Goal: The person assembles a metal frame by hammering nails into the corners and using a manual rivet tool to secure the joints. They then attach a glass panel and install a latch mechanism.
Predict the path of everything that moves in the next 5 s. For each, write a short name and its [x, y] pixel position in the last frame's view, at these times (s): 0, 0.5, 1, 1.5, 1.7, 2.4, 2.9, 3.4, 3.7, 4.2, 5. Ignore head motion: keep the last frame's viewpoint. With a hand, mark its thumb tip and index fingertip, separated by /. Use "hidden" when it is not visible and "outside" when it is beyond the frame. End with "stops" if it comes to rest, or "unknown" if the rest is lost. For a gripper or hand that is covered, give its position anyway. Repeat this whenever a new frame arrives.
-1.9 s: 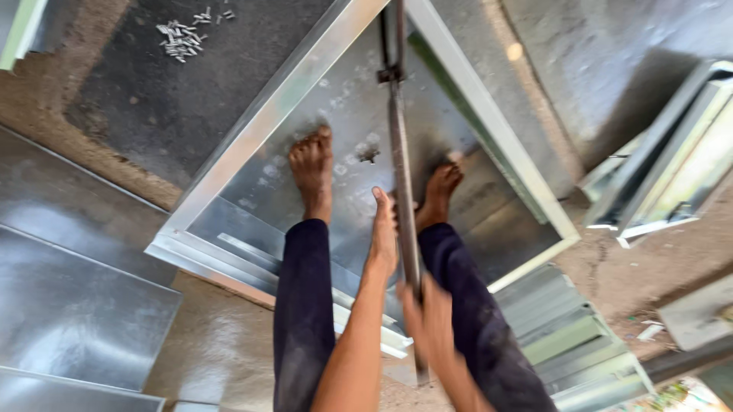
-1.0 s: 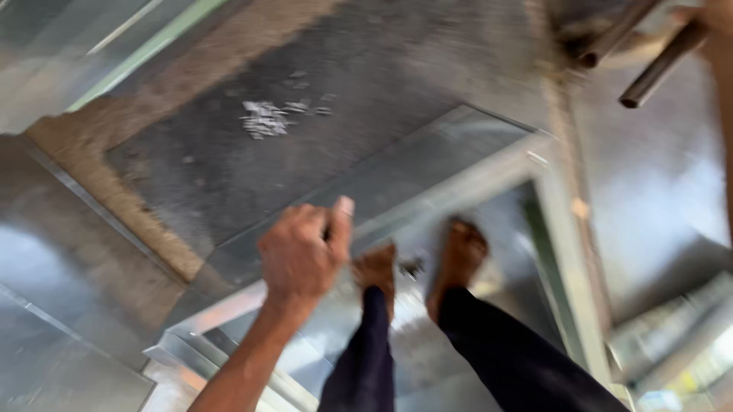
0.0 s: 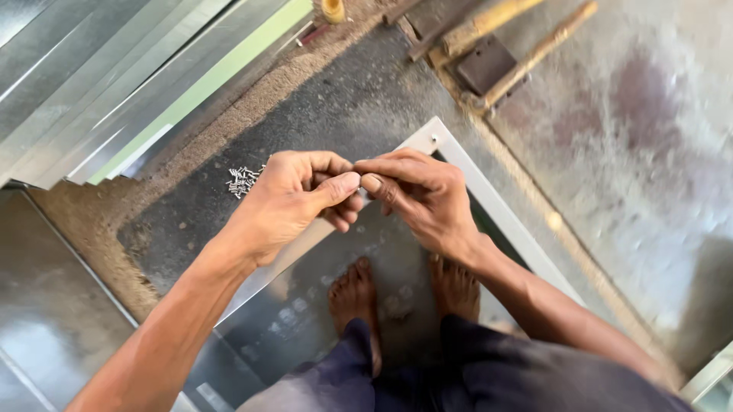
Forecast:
wooden-handled ball-peen hammer: [536, 59] [536, 59] [536, 59] [536, 59] [568, 104] [587, 140] [587, 140] [587, 140] [587, 140] [582, 173] [493, 180]
dark steel block with holes: [484, 65] [484, 65] [484, 65] [484, 65] [483, 75] [524, 222] [431, 173] [419, 185] [417, 191] [438, 179] [454, 174]
small silver rivet: [357, 174] [430, 141] hidden hidden hidden hidden hidden [435, 137] stops
left hand: [346, 179]/[352, 189] [422, 149]/[423, 121] [426, 153]/[429, 140] [434, 150]/[435, 142] [433, 151]/[437, 143] [414, 147]/[433, 142] [401, 153]/[428, 140] [425, 196]/[413, 187] [406, 168]/[412, 160] [426, 158]/[438, 158] [446, 159]/[451, 156]
right hand: [368, 181]/[358, 163] [431, 161]/[428, 161] [433, 179]/[417, 157] [475, 87]/[487, 58] [481, 105]/[500, 90] [548, 194]/[498, 185] [456, 195]/[445, 181] [444, 179]/[436, 170] [408, 263]/[407, 269] [587, 182]/[594, 180] [530, 255]/[542, 290]

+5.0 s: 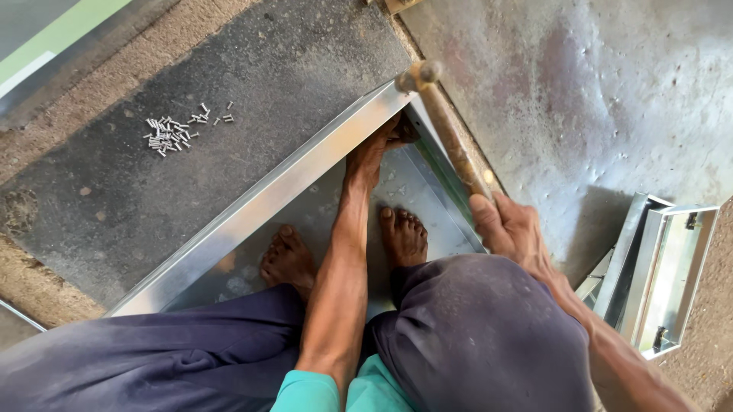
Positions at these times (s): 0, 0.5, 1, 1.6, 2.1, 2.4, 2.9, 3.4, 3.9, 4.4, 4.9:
wooden-handled ball-peen hammer: [452, 135] [451, 135] [692, 213] [654, 188] [464, 137] [482, 127] [543, 4] [336, 32] [286, 85] [228, 146] [228, 146]
dark steel block with holes: [403, 130] [402, 130] [403, 123] [405, 122] [405, 122] [403, 125] [395, 116] [357, 157] [320, 199] stops
left hand: [396, 114]/[399, 112] [393, 116]/[393, 109] [393, 115]/[392, 106] [396, 110]/[396, 95] [395, 107]/[396, 90] [398, 106]/[403, 84] [402, 112]/[390, 89] [372, 189]/[317, 140] outside [156, 346]/[13, 370] [139, 355]/[12, 376]
right hand: [482, 205]/[487, 236] [487, 207]/[489, 234] [524, 246]/[526, 252] [543, 232]/[545, 220] [510, 216]/[516, 223] [514, 207]/[519, 221] [578, 125]/[573, 84] [391, 44]/[376, 23] [170, 108]/[165, 117] [162, 321]/[165, 323] [72, 337]/[62, 334]

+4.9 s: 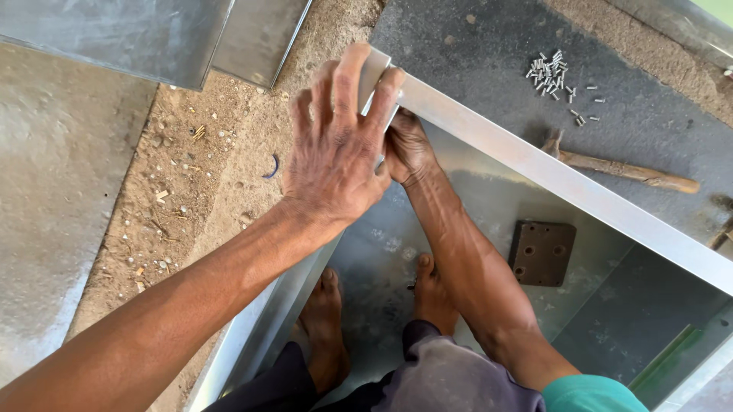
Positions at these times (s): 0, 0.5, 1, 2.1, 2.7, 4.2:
wooden-handled ball-peen hammer: [616, 168] [616, 168] [616, 168] [616, 168] [616, 168] outside
dark steel block with holes: [542, 253] [542, 253] [541, 251] [408, 154] [395, 136] hidden
left hand: [382, 157]/[393, 74] [384, 155]/[397, 77] [381, 149]/[398, 75] [432, 183]/[430, 140] [362, 143]/[372, 117] [363, 120]/[382, 111]
right hand: [382, 93]/[370, 81] [384, 94]/[359, 84] [531, 290]/[539, 210] [407, 134]/[398, 130] [566, 155]/[561, 152] [613, 203]/[611, 216]

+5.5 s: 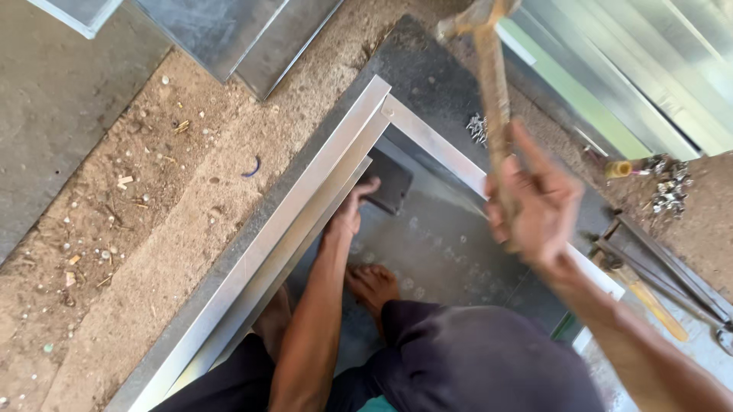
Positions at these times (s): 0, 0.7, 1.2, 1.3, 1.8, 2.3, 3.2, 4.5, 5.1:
wooden-handled ball-peen hammer: [496, 103] [183, 184] outside stops
dark steel block with holes: [387, 182] [342, 222] [342, 222] [342, 222] [342, 222] hidden hidden [284, 253] [181, 376]
left hand: [371, 179]/[351, 169] [220, 353]/[202, 340] outside outside outside outside outside outside outside
right hand: [520, 179]/[519, 144] [303, 143]/[311, 134] [211, 270]/[221, 267] [247, 261]/[227, 252] [241, 207]/[226, 200] outside [171, 382]/[175, 387] [283, 257]/[270, 243] [158, 351]/[163, 360]

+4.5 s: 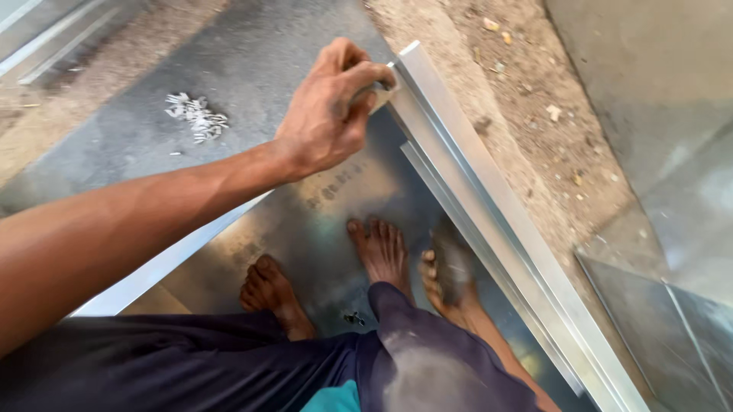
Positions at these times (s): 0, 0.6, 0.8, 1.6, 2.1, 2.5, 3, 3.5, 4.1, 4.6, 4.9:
wooden-handled ball-peen hammer: [486, 128] [486, 128] [486, 128] [486, 128] [511, 159] [531, 154] [475, 153] [568, 127] [482, 140] outside outside
dark steel block with holes: [451, 261] [383, 144] [381, 147] [365, 135] [400, 126] [403, 122] [410, 122] [413, 124] [415, 119] [420, 124] [397, 142]
left hand: [361, 101]/[385, 85] [352, 103]/[377, 86] [354, 109]/[380, 86] [389, 116]/[389, 99] [407, 96]/[409, 82] [415, 84]/[420, 76] [425, 81]/[432, 79] [424, 77]/[433, 82] [427, 70]/[438, 84] [428, 68]/[442, 88] [422, 66]/[438, 89]
right hand: [444, 256]/[448, 237] [409, 125]/[399, 127] [411, 125]/[404, 129] [415, 186]/[401, 191] [514, 195]/[520, 198] [562, 243]/[536, 234] [498, 226]/[481, 245] [545, 235]/[521, 231] [536, 225]/[525, 248] [519, 235]/[512, 258] [509, 252]/[508, 281]

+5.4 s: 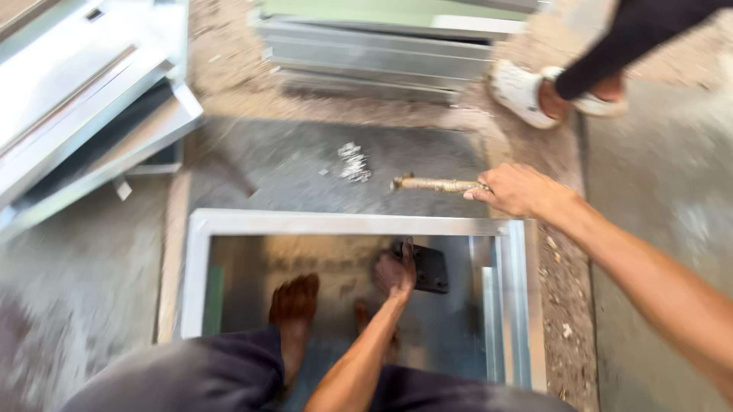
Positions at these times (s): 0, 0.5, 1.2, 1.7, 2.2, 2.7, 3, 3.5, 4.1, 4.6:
dark steel block with holes: [424, 268] [357, 251] [357, 251] [357, 251] [357, 251] [357, 251] [357, 251] [357, 251] [357, 251] [336, 263]
small silver rivet: hidden hidden hidden [287, 267] [253, 241] [221, 218] [224, 216] [230, 212] hidden hidden
left hand: [411, 239]/[401, 260] [307, 252]/[307, 251] [217, 194]/[238, 195] [171, 219]/[161, 212] [223, 262]/[194, 199] [226, 268]/[196, 213] [225, 264]/[202, 212] [225, 265]/[203, 214] [229, 263]/[208, 215] [226, 255]/[202, 214]
right hand: [474, 203]/[491, 203] [345, 168]/[344, 154] [347, 170]/[351, 170] [297, 268]/[294, 261] [227, 213]/[240, 224] [216, 223]/[205, 222] [215, 215]/[210, 217] [219, 214]/[204, 216] [269, 258]/[256, 252] [345, 272]/[305, 251]

